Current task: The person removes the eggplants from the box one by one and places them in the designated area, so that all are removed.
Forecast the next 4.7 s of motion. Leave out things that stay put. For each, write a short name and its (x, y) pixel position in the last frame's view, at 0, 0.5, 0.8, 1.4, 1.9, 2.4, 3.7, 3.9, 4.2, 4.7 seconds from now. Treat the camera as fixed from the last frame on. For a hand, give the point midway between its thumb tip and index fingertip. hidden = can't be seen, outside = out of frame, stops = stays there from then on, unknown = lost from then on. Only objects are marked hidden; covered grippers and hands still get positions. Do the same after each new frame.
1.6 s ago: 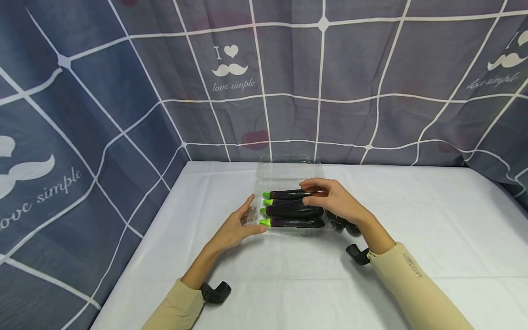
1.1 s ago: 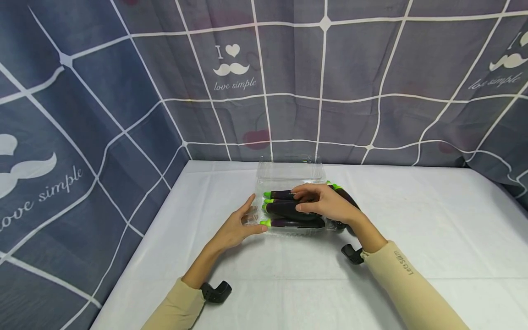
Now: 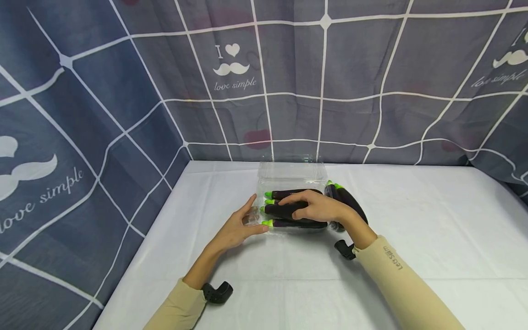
dark purple eggplant with green stem: (292, 211) (294, 204) (296, 201) (302, 198) (306, 197) (320, 197) (374, 204) (375, 206) (376, 207) (371, 211)
right hand: (284, 212) (290, 203) (291, 202) (296, 199) (300, 198) (316, 199) (371, 204) stops

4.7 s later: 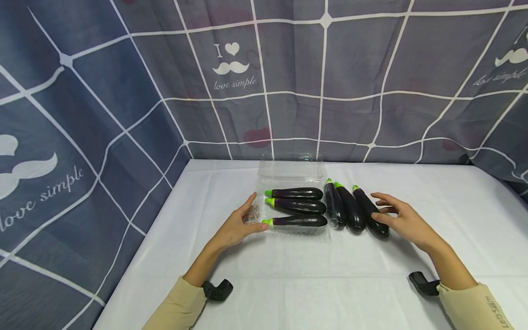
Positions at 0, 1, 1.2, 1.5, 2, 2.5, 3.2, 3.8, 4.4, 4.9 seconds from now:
right hand: (372, 205) (370, 205) (370, 205) (370, 206) (371, 208) (373, 205) (361, 199) (336, 200) (310, 195) (295, 190)

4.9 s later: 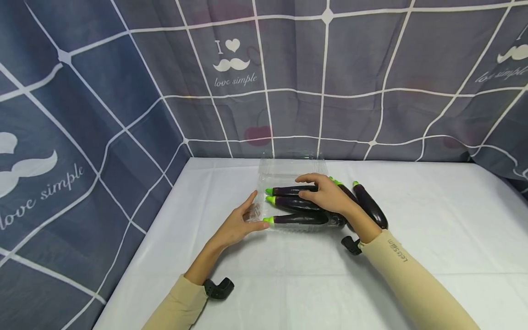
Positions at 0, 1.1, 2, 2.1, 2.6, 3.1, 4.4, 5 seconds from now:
dark purple eggplant with green stem: (295, 191) (291, 192) (290, 193) (290, 192) (290, 192) (289, 183) (306, 188) (307, 188)
right hand: (296, 188) (288, 192) (288, 191) (287, 192) (287, 191) (286, 184) (300, 182) (299, 188)

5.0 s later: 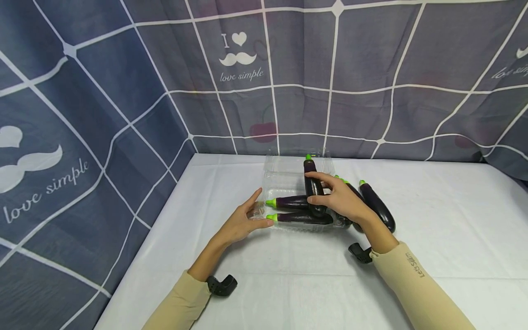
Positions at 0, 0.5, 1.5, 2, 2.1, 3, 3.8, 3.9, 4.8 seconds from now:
dark purple eggplant with green stem: (314, 186) (317, 185) (362, 194) (400, 202) (407, 204) (412, 213) (403, 214) stops
right hand: (305, 187) (309, 186) (351, 192) (386, 197) (393, 197) (398, 206) (396, 208) stops

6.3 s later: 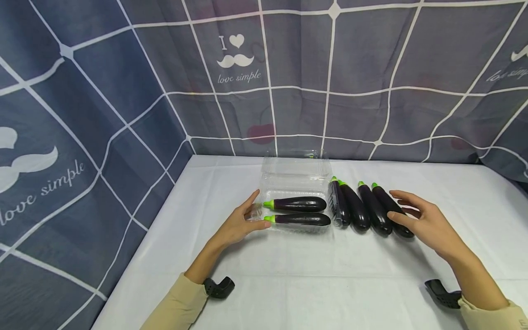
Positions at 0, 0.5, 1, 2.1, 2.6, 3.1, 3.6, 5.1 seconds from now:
dark purple eggplant with green stem: (296, 204) (296, 204) (296, 204) (296, 204) (294, 202) (294, 202) (294, 202) (305, 178)
right hand: (390, 203) (363, 205) (334, 207) (293, 195) (289, 200) (289, 205) (289, 207) (299, 177)

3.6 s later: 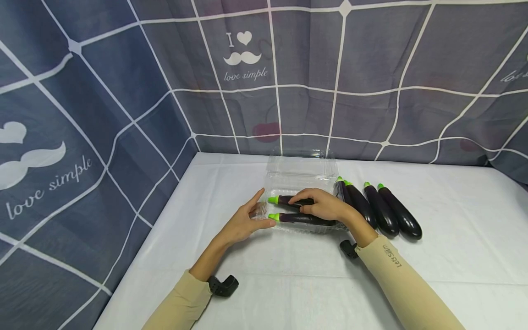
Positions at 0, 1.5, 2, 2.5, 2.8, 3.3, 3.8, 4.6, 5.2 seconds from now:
dark purple eggplant with green stem: (299, 202) (311, 177) (316, 178) (344, 189) (365, 193) (407, 199) (430, 205) (422, 217) (420, 217)
right hand: (294, 206) (305, 177) (309, 177) (338, 189) (359, 194) (402, 199) (426, 200) (426, 208) (422, 212)

